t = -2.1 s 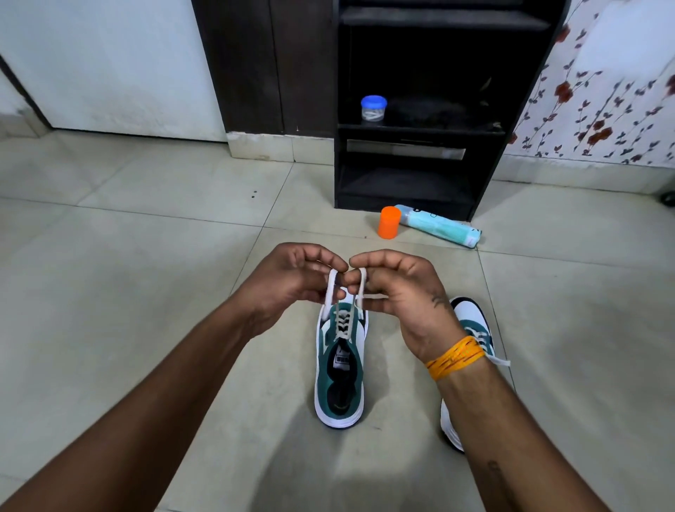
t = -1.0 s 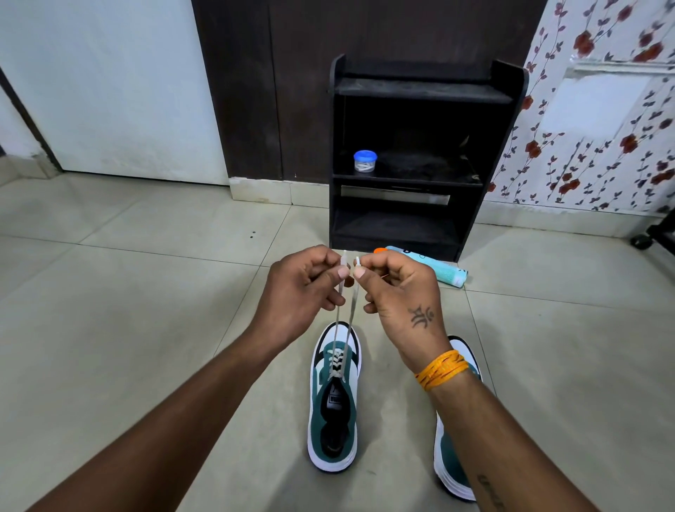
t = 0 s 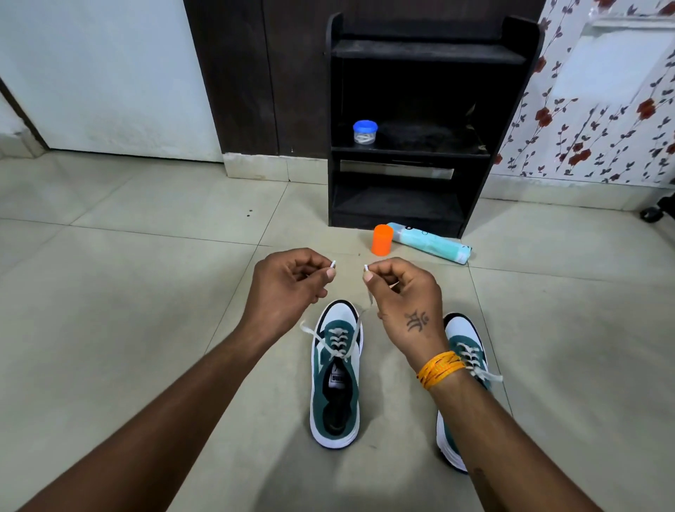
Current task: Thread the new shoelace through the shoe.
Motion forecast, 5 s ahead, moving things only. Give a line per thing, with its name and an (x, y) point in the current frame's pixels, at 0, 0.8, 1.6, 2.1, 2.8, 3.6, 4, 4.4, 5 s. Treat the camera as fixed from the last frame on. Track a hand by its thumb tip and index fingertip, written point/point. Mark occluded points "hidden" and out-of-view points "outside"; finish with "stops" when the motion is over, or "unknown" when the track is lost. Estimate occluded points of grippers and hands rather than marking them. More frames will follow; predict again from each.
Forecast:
left hand: (327, 275)/(329, 275) (320, 334)/(308, 361) (305, 347)/(307, 336) (301, 314)/(308, 329) (302, 349)/(288, 360) (338, 354)/(337, 353) (333, 353)/(334, 362) (333, 350)/(331, 341) (333, 350)/(332, 354)
right hand: (369, 275)/(367, 279) (356, 337)/(362, 370) (356, 348)/(360, 341) (358, 334)/(357, 325) (359, 338)/(352, 331) (343, 355)/(332, 356) (342, 338)/(339, 341) (344, 337)/(340, 342) (353, 346)/(350, 344)

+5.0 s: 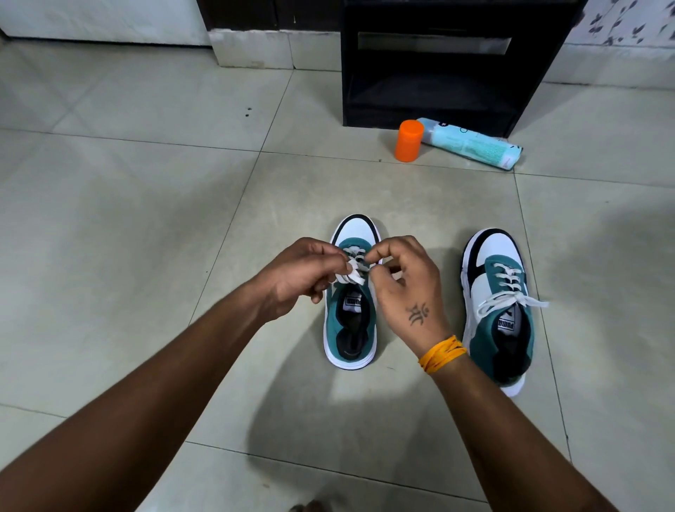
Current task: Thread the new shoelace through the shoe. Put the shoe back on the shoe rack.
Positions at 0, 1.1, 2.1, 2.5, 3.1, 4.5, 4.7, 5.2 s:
white and teal sneaker: (351, 293) (351, 293) (354, 290) (355, 286) (356, 198) outside outside outside
white and teal sneaker: (499, 308) (499, 308) (506, 316) (489, 308) (459, 178) outside outside outside
white shoelace: (353, 269) (353, 276) (354, 277) (355, 268) (357, 158) outside outside outside
left hand: (347, 272)/(346, 277) (321, 268)/(331, 257) (351, 295)/(334, 292) (339, 293)/(342, 289) (340, 185)/(345, 182) outside outside outside
right hand: (372, 268)/(367, 266) (395, 285)/(386, 268) (518, 316)/(533, 323) (514, 312)/(513, 317) (489, 187)/(484, 192) outside outside outside

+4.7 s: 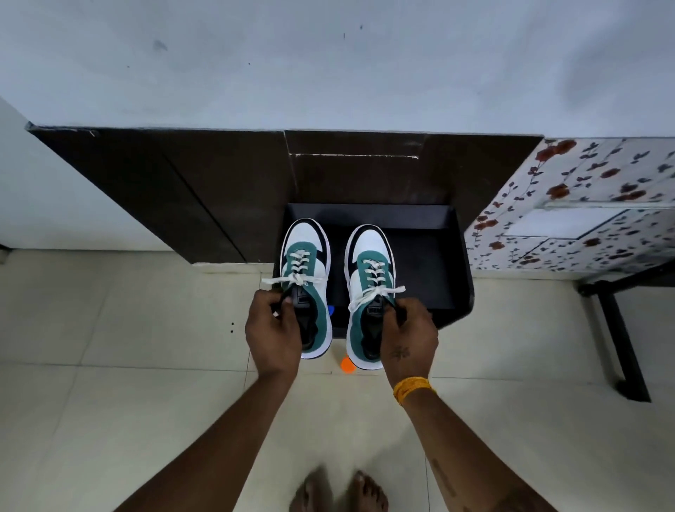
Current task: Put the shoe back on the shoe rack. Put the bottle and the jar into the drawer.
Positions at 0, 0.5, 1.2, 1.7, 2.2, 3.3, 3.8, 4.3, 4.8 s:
white and teal sneaker: (306, 288) (309, 274) (303, 260) (303, 260) (303, 260) (303, 260) (303, 260) (303, 260) hidden
white and teal sneaker: (370, 296) (367, 271) (367, 256) stops
white shoelace: (296, 276) (304, 257) (303, 258) (303, 258) (303, 258) (303, 258) (303, 258) (303, 258) hidden
small orange jar: (347, 365) (347, 365) (347, 365) (347, 365) (347, 365) (384, 374) (553, 372) outside hidden
light blue spray bottle: (382, 357) (382, 357) (382, 357) (382, 357) (382, 356) (408, 371) (572, 394) outside hidden
left hand: (284, 301)/(283, 300) (290, 279)/(291, 273) (310, 294)/(310, 287) (363, 369)/(365, 368) (365, 372)/(344, 359) (394, 387)/(383, 372) (567, 397)/(551, 365) outside unknown
right hand: (394, 308)/(393, 308) (384, 280)/(383, 279) (388, 300)/(392, 288) (409, 376)/(409, 368) (399, 372)/(405, 359) (409, 399)/(420, 400) (580, 432)/(588, 431) outside unknown

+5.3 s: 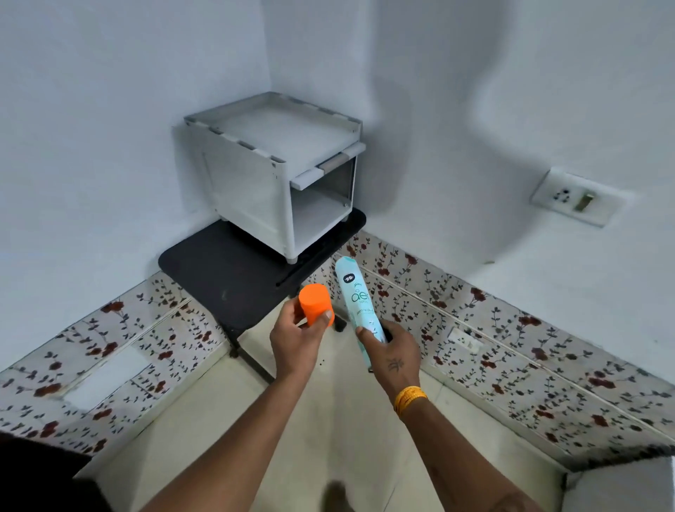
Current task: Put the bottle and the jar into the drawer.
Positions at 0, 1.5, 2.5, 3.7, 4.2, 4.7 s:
small orange jar: (316, 304) (309, 215) (321, 210) (321, 210) hidden hidden
light blue spray bottle: (359, 306) (327, 198) (333, 188) hidden hidden hidden
ribbed white drawer door: (329, 165) (329, 165) (329, 165) (339, 172) (367, 179) (337, 202)
left hand: (331, 309)/(314, 297) (319, 216)/(305, 217) (333, 215)/(313, 209) (293, 173)/(287, 167) (298, 173)/(289, 168) (298, 169)/(289, 164)
right hand: (360, 322)/(372, 316) (329, 205)/(337, 200) (345, 201)/(342, 196) (356, 183)/(345, 174) (398, 200)/(387, 192) (372, 228)/(361, 228)

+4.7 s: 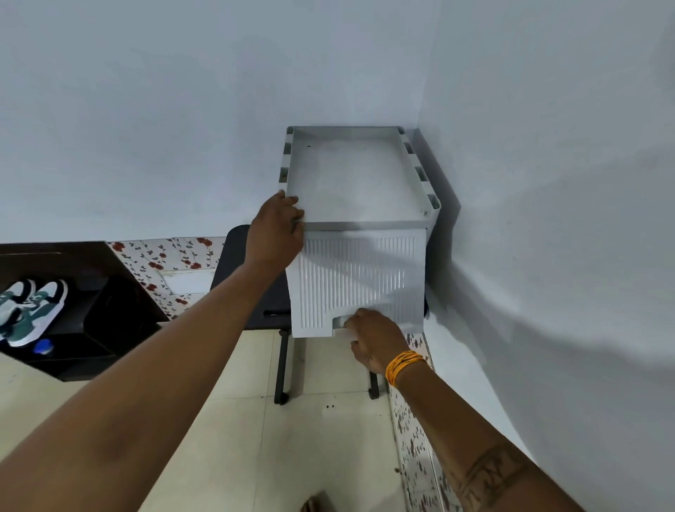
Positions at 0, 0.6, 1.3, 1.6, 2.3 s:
ribbed white drawer door: (356, 281) (358, 261) stops
left hand: (299, 224)/(297, 214) (306, 241)/(305, 222) (328, 297)/(318, 287) (327, 296)/(310, 289) (315, 298)/(310, 292)
right hand: (354, 340)/(349, 328) (342, 302)/(343, 293) (367, 294)/(365, 290) (376, 290)/(387, 286) (368, 290)/(384, 278)

